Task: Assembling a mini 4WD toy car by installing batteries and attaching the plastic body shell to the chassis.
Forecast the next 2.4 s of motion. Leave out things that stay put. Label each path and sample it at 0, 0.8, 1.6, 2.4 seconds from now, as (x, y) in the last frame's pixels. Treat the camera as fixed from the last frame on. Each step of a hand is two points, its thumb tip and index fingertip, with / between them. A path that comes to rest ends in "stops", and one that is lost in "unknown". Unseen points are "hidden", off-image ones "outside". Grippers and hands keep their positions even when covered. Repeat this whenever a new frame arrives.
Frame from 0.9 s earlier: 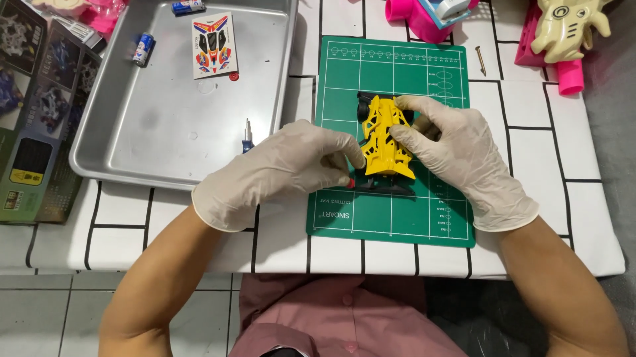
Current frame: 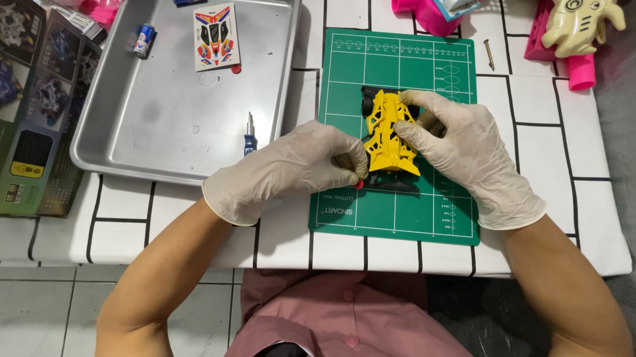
colorful sticker sheet: (216, 38) (216, 38) (216, 38) (210, 53)
left hand: (351, 178)/(355, 182) (350, 178)/(358, 187) (307, 102)/(309, 105) (223, 73)/(208, 60)

